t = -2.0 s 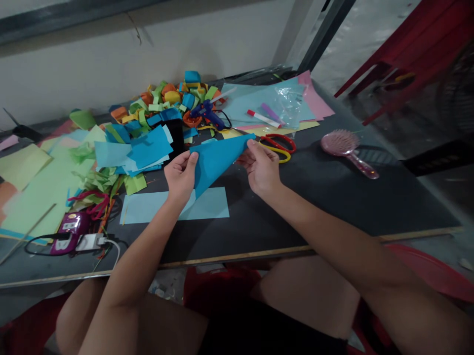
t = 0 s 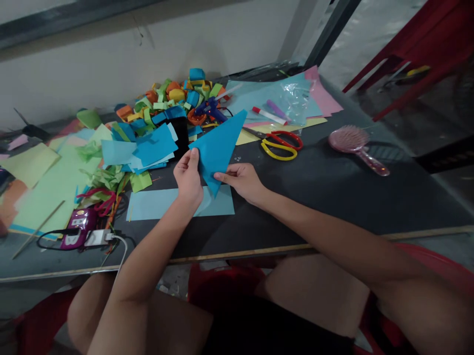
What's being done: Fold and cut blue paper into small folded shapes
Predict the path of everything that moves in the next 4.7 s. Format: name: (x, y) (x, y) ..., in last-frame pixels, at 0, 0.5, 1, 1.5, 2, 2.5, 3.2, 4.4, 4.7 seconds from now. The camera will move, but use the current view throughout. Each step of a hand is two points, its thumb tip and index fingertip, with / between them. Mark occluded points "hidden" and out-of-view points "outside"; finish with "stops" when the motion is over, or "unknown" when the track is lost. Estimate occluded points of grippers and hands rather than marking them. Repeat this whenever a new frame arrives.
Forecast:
blue folded paper triangle: (216, 151) (210, 150) (208, 147) (216, 147) (222, 150) (219, 151) (224, 152) (229, 155) (229, 156)
left hand: (196, 147)/(199, 152) (190, 145)/(194, 152) (188, 145)/(192, 151) (195, 145)/(197, 155) (202, 149)/(204, 159) (199, 146)/(200, 154) (202, 149)/(201, 146) (210, 150)/(209, 148) (209, 149)/(209, 147)
right hand: (213, 176)/(216, 178) (208, 188)/(210, 186) (208, 189)/(207, 186) (210, 180)/(216, 185) (219, 168)/(224, 176) (219, 166)/(223, 173) (223, 163)/(229, 171) (232, 155)/(232, 158) (232, 155)/(233, 159)

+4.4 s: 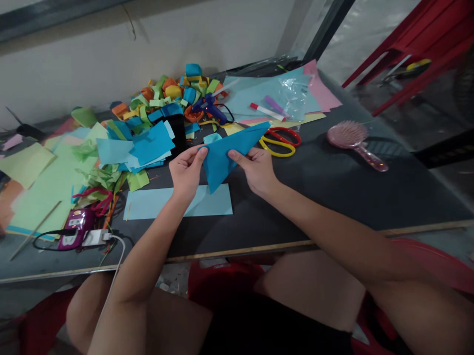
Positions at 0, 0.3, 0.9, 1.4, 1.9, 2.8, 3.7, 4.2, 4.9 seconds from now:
blue folded paper triangle: (226, 153) (226, 154) (222, 153) (223, 150) (225, 145) (237, 125) (241, 117) (234, 126) (215, 131)
left hand: (207, 148)/(206, 146) (205, 148)/(205, 145) (199, 145)/(201, 148) (216, 156)/(211, 154) (228, 171)/(222, 172) (221, 167)/(214, 161) (227, 165)/(206, 162) (217, 164)/(195, 160) (187, 146)/(184, 143)
right hand: (229, 153)/(230, 156) (228, 153)/(230, 157) (226, 155)/(227, 160) (231, 149)/(242, 167) (255, 125)/(252, 144) (287, 108)/(262, 120) (229, 146)/(238, 160) (268, 114)/(260, 128) (253, 124)/(252, 126)

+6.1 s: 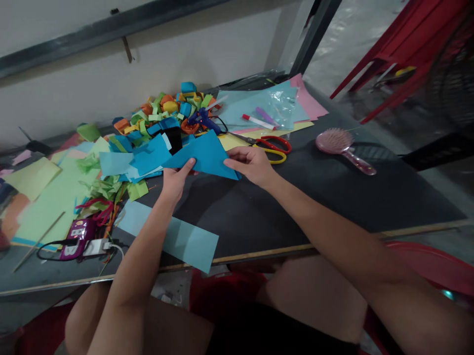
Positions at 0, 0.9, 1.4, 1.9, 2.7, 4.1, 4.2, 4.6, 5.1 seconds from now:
blue folded paper triangle: (205, 158) (223, 174) (220, 156) (221, 155) (224, 166) (193, 149) (194, 150) (194, 150) (194, 145)
left hand: (194, 160)/(191, 161) (220, 184)/(217, 185) (188, 157)/(182, 159) (180, 153)/(181, 162) (203, 174)/(200, 160) (170, 147)/(173, 164) (162, 145)/(166, 163) (160, 144)/(163, 161) (186, 161)/(189, 166)
right hand: (222, 163)/(227, 164) (236, 151)/(226, 150) (250, 141)/(239, 140) (251, 140)/(243, 142) (252, 145)/(241, 152) (217, 170)/(223, 177) (218, 170)/(223, 176) (218, 169)/(223, 175) (222, 162)/(224, 167)

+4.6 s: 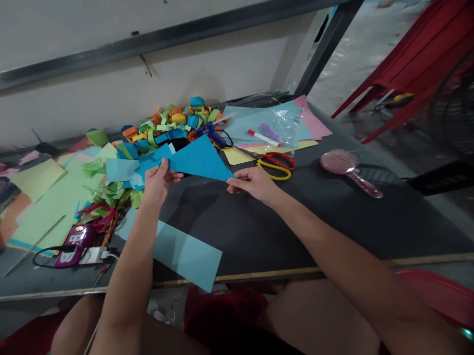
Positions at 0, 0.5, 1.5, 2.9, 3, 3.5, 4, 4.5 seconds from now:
blue folded paper triangle: (201, 162) (201, 157) (213, 175) (216, 180) (216, 180) (219, 179) (219, 178) (217, 182)
left hand: (168, 154)/(170, 171) (193, 172)/(194, 176) (210, 181)/(207, 190) (210, 178)/(203, 181) (209, 178)/(202, 182) (207, 177)/(196, 187) (200, 168)/(195, 183) (196, 168)/(186, 184)
right hand: (224, 182)/(229, 188) (228, 175)/(230, 180) (232, 175)/(230, 173) (234, 174)/(233, 172) (234, 174)/(234, 172) (235, 173)/(236, 170) (236, 168)/(237, 166) (231, 172)/(231, 171)

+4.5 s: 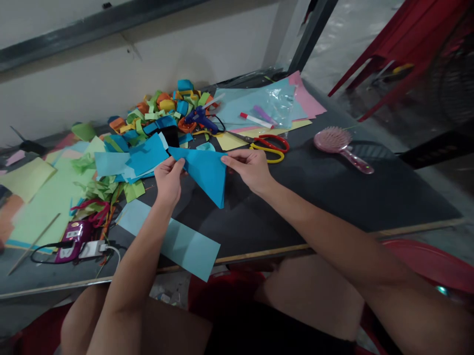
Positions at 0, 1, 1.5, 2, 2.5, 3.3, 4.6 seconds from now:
left hand: (186, 157)/(176, 174) (178, 152)/(175, 160) (173, 150)/(176, 160) (176, 152)/(178, 164) (168, 151)/(168, 159) (181, 156)/(185, 160) (201, 166)/(194, 176)

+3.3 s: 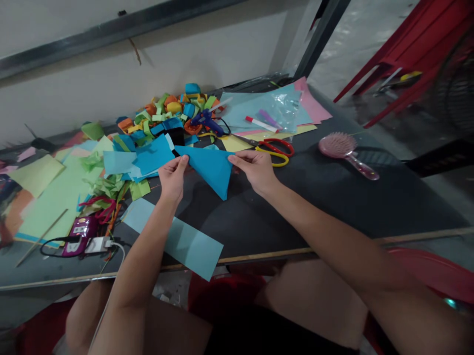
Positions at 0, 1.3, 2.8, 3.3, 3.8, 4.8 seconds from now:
blue folded paper triangle: (213, 167) (215, 174) (245, 171) (239, 180) (239, 177) (243, 171)
left hand: (189, 156)/(191, 160) (208, 166)/(200, 176) (222, 175)/(221, 182) (234, 190)/(228, 191) (227, 197)/(225, 198) (225, 206)/(216, 208)
right hand: (228, 157)/(229, 157) (228, 159)/(225, 159) (237, 149)/(259, 159) (227, 158)/(252, 165) (229, 155)/(253, 162) (236, 148)/(248, 159)

